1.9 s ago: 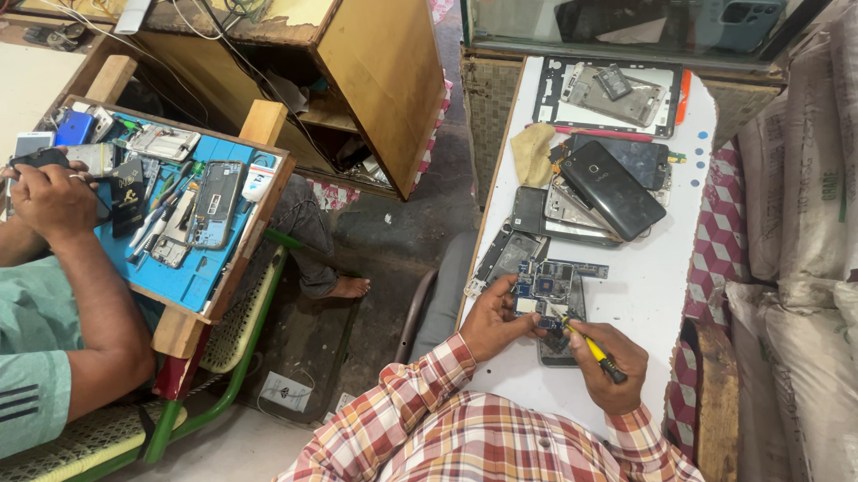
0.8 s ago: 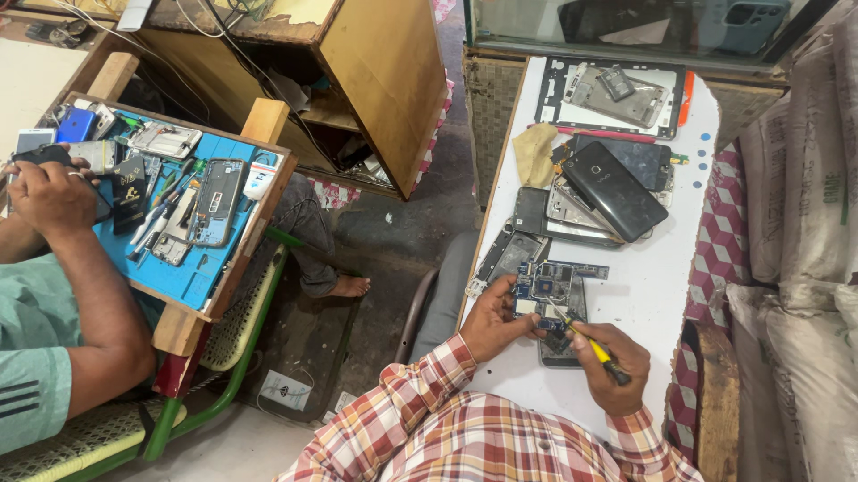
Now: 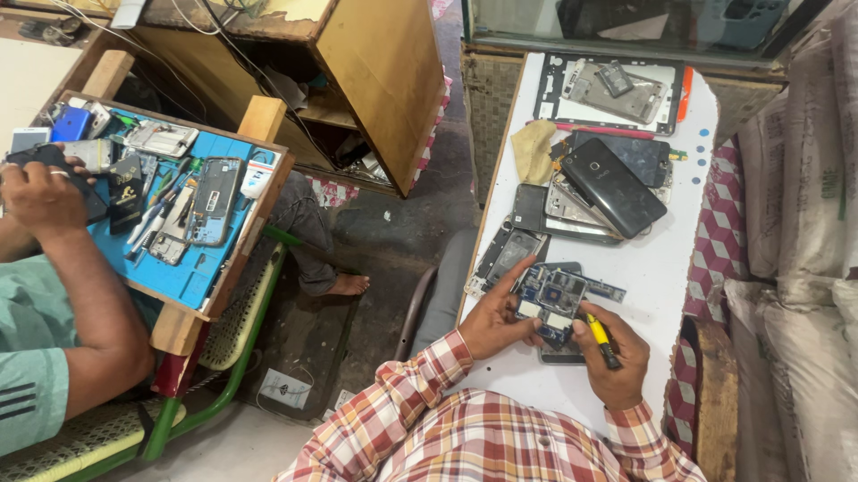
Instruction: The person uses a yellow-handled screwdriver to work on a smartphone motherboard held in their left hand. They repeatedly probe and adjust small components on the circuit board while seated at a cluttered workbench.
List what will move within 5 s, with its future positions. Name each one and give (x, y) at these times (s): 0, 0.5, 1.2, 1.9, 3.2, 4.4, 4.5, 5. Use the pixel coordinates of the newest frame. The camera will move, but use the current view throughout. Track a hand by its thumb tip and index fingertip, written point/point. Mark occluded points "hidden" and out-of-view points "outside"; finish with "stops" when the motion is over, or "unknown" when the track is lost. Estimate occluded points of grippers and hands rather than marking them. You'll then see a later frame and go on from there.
blue smartphone motherboard: (552, 300) (544, 286) stops
yellow-handled screwdriver: (598, 333) (585, 341) stops
left hand: (534, 327)/(528, 258) (531, 312)/(517, 248) (536, 325)/(519, 250) (539, 332)/(519, 250) (533, 318)/(511, 246) (532, 307)/(517, 249) stops
right hand: (578, 326)/(584, 306) (559, 337)/(566, 320) (562, 336)/(570, 320) (564, 336)/(571, 323) (578, 334)/(577, 314) (575, 336)/(570, 319) (571, 342)/(566, 325) (574, 336)/(570, 318)

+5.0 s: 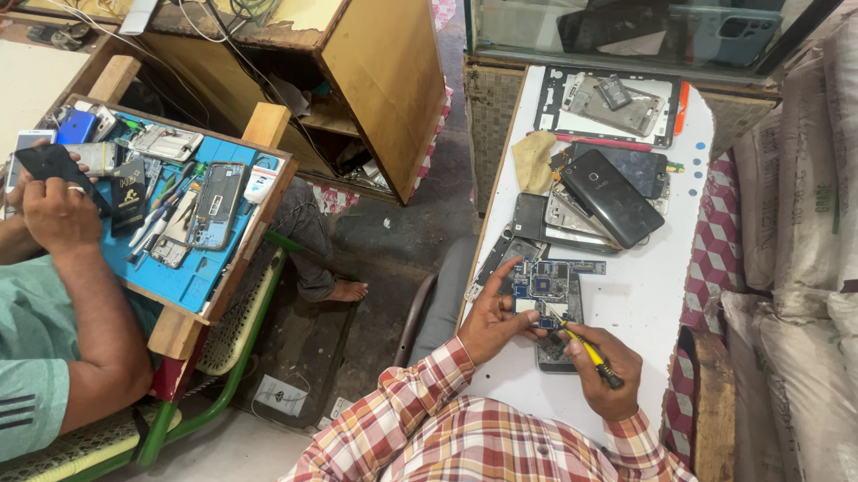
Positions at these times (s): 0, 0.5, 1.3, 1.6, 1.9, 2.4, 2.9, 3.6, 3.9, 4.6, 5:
blue smartphone motherboard: (542, 291) (542, 288) (544, 293) (549, 303) (544, 299) (548, 296) (549, 304) (557, 314) stops
left hand: (532, 315)/(517, 257) (532, 313)/(514, 255) (538, 325)/(518, 254) (538, 328)/(530, 265) (536, 320)/(523, 260) (535, 321)/(526, 266) (538, 326)/(531, 275) (545, 342)/(545, 282) (544, 339)/(543, 275) stops
right hand: (575, 343)/(571, 325) (592, 335)/(588, 316) (579, 339)/(579, 318) (577, 339)/(579, 319) (576, 338)/(574, 318) (577, 335)/(582, 317) (583, 339)/(585, 322) (574, 342)/(580, 323) stops

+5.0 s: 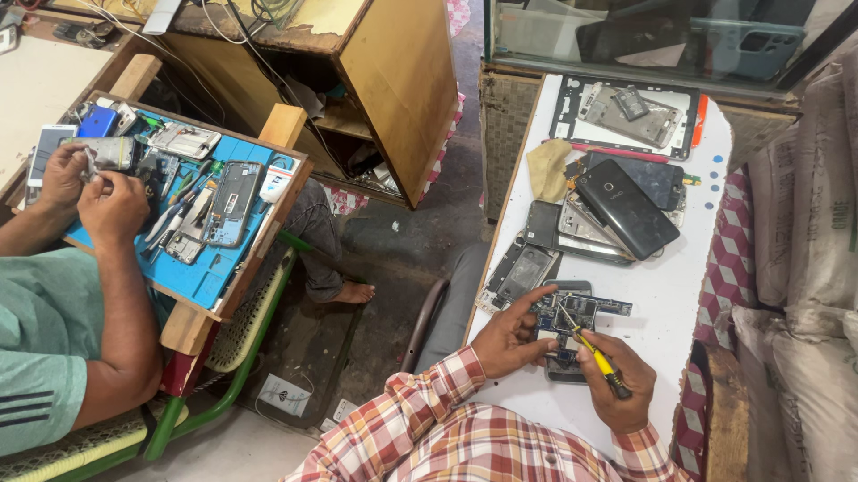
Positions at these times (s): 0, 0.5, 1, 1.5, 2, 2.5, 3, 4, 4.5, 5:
blue smartphone motherboard: (564, 319) (565, 315) (565, 316) (568, 314) (562, 315) (563, 314) (563, 314) (557, 309) (557, 307) (554, 295)
yellow-handled screwdriver: (598, 357) (597, 354) (597, 356) (596, 350) (591, 357) (590, 358) (592, 359) (594, 357) (613, 349) (608, 367)
left hand: (553, 347)/(553, 283) (552, 345)/(552, 283) (551, 339)/(548, 279) (554, 340)/(555, 280) (551, 344)/(549, 281) (549, 342)/(547, 280) (550, 343)/(548, 281) (547, 336)/(541, 276) (548, 331)/(535, 272) (534, 310)/(525, 265)
right hand: (583, 352)/(586, 333) (583, 352)/(586, 331) (582, 350)/(587, 332) (580, 349)/(586, 328) (575, 355)/(579, 334) (577, 357)/(578, 336) (576, 356)/(579, 336) (580, 351)/(583, 331) (600, 345)/(607, 325) (593, 355)/(593, 338)

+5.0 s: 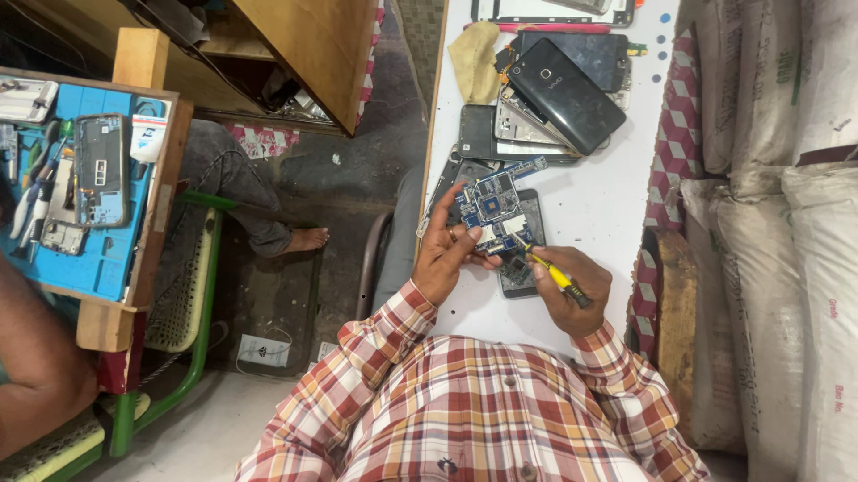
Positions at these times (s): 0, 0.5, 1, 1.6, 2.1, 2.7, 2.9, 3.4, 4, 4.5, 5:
blue smartphone motherboard: (495, 210) (510, 239) (507, 241) (506, 239) (506, 238) (506, 237) (501, 227) (463, 205) (472, 205) (482, 217) (483, 219)
left hand: (475, 231)/(460, 183) (492, 257)/(496, 208) (491, 256)/(493, 207) (489, 254)/(489, 205) (489, 252)/(489, 206) (488, 253)/(489, 205) (487, 252)/(473, 195) (471, 233)/(469, 212) (476, 231)/(466, 205) (482, 236)/(475, 213) (483, 237)/(475, 220)

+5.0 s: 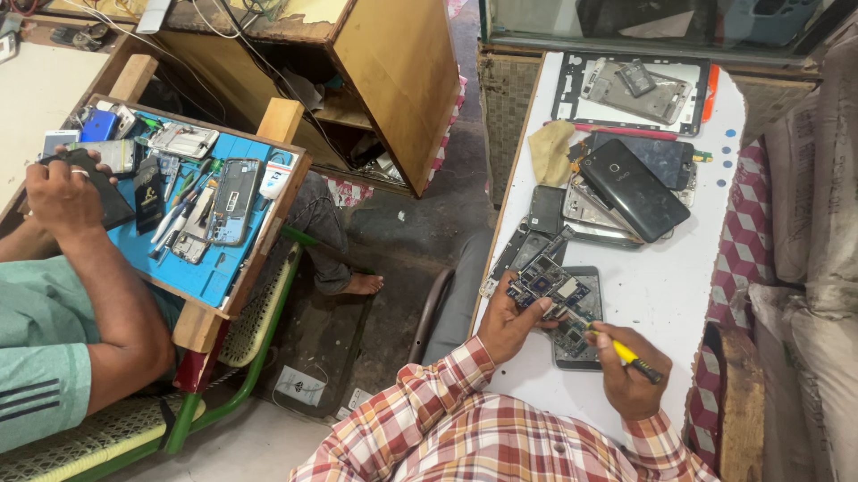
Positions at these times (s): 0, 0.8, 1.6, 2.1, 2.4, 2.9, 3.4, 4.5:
blue smartphone motherboard: (546, 284) (561, 293) (568, 304) (575, 300) (583, 298) (580, 288) (585, 290) (585, 293)
yellow-handled screwdriver: (619, 348) (616, 347) (617, 345) (614, 353) (614, 365) (607, 343) (603, 335) (646, 342)
left hand: (544, 300)/(538, 283) (549, 310)/(549, 283) (554, 325)/(556, 270) (550, 327)/(547, 274) (546, 312)/(549, 272) (543, 306)/(543, 263) (546, 308)/(550, 265) (549, 311)/(553, 270)
right hand: (601, 335)/(595, 324) (602, 339)/(593, 330) (600, 334)/(608, 316) (597, 338)/(603, 324) (598, 349)/(598, 333) (592, 334)/(595, 317) (583, 329)/(581, 310) (623, 326)/(618, 313)

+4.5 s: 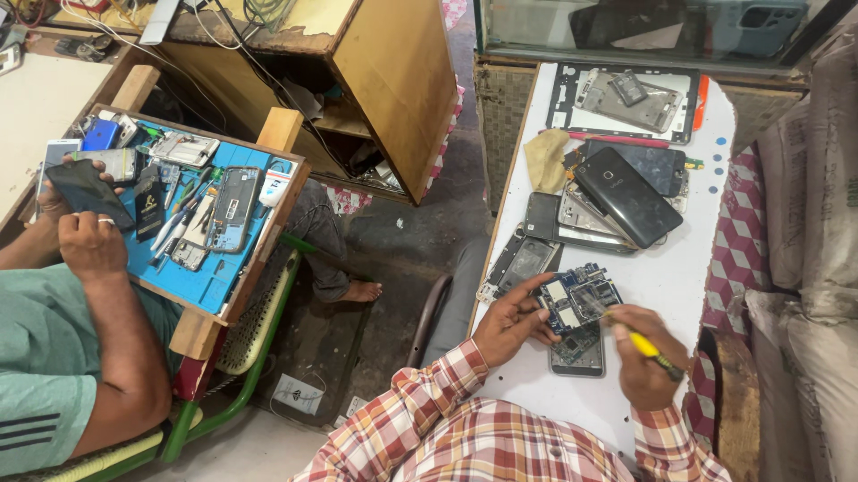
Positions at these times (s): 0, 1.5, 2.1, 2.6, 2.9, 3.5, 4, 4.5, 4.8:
blue smartphone motherboard: (581, 296) (557, 306) (562, 314) (558, 314) (556, 315) (552, 314) (539, 306) (535, 303) (542, 307)
yellow-handled screwdriver: (641, 344) (652, 329) (650, 327) (643, 332) (644, 336) (641, 344) (614, 351) (606, 352) (619, 345)
left hand: (545, 315)/(550, 274) (551, 349)/(543, 260) (547, 356)/(553, 272) (542, 354)/(552, 275) (542, 353)/(553, 277) (532, 326)/(549, 284) (501, 297)/(543, 280) (493, 290)/(541, 275) (508, 301)/(543, 277)
right hand: (619, 328)/(613, 316) (627, 317)/(636, 299) (626, 316)/(635, 297) (619, 320)/(623, 306) (618, 323)/(624, 312) (612, 330)/(616, 322) (584, 341)/(593, 323) (579, 341)/(581, 321) (594, 332)/(597, 317)

